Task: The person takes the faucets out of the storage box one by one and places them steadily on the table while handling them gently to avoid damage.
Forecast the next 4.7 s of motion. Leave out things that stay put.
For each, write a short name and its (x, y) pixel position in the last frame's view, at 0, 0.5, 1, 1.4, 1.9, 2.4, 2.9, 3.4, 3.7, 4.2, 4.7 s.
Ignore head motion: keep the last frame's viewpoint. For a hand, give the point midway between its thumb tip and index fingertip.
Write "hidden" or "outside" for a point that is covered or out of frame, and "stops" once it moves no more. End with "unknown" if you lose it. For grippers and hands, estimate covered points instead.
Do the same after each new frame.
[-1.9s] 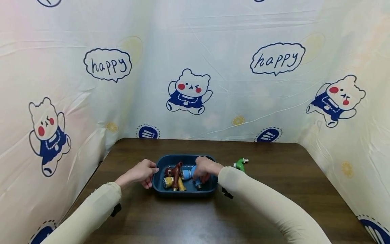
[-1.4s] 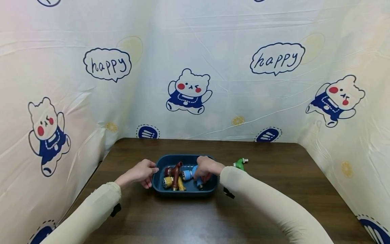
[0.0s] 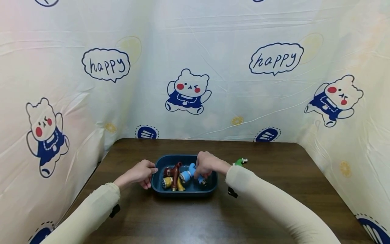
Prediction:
blue faucet: (194, 173) (195, 171) (195, 170) (196, 168) (198, 167) (201, 165) (205, 164) (208, 164) (211, 163) (215, 163) (219, 163)
right hand: (190, 177) (191, 175) (192, 172) (194, 171) (195, 170) (198, 169) (202, 168) (205, 167) (207, 167) (213, 168) (216, 168)

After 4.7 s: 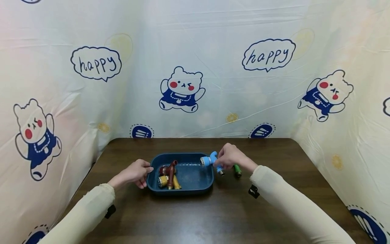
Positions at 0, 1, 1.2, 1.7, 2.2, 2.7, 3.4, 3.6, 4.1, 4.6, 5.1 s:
blue faucet: (214, 161) (221, 160) (224, 159) (226, 161) (230, 161) (235, 161) (242, 161) (244, 161) (246, 161) (248, 163) (250, 162)
right hand: (211, 165) (218, 164) (220, 164) (223, 164) (227, 165) (232, 165) (239, 165) (240, 165) (244, 167) (245, 167) (247, 167)

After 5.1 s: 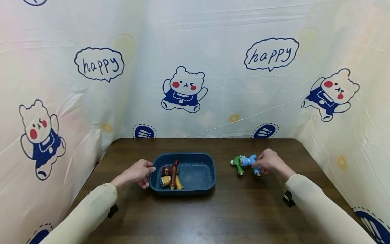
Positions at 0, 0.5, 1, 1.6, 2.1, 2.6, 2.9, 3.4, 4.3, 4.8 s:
blue faucet: (252, 163) (255, 163) (259, 162) (261, 162) (264, 163) stops
right hand: (249, 168) (253, 168) (257, 167) (259, 166) (261, 168) (262, 167) (262, 168) (262, 168) stops

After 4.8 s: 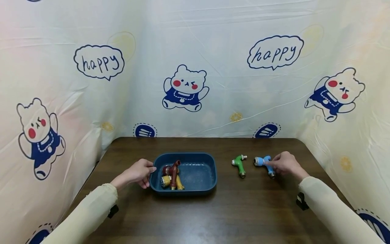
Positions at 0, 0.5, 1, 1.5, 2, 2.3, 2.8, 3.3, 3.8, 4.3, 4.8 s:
right hand: (264, 165) (263, 163) (260, 162) (257, 163) (255, 162) (253, 161) (250, 160) (245, 160) (241, 160) (237, 162) (234, 161)

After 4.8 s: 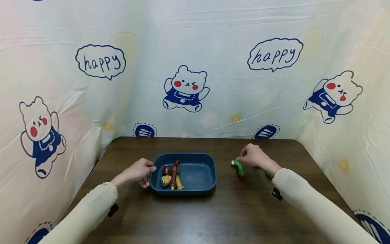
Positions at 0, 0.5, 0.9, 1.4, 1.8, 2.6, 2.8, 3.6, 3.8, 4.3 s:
right hand: (234, 161) (230, 161) (225, 159) (218, 158) (215, 159) (205, 161) (203, 162) (192, 165) (189, 167) (183, 171)

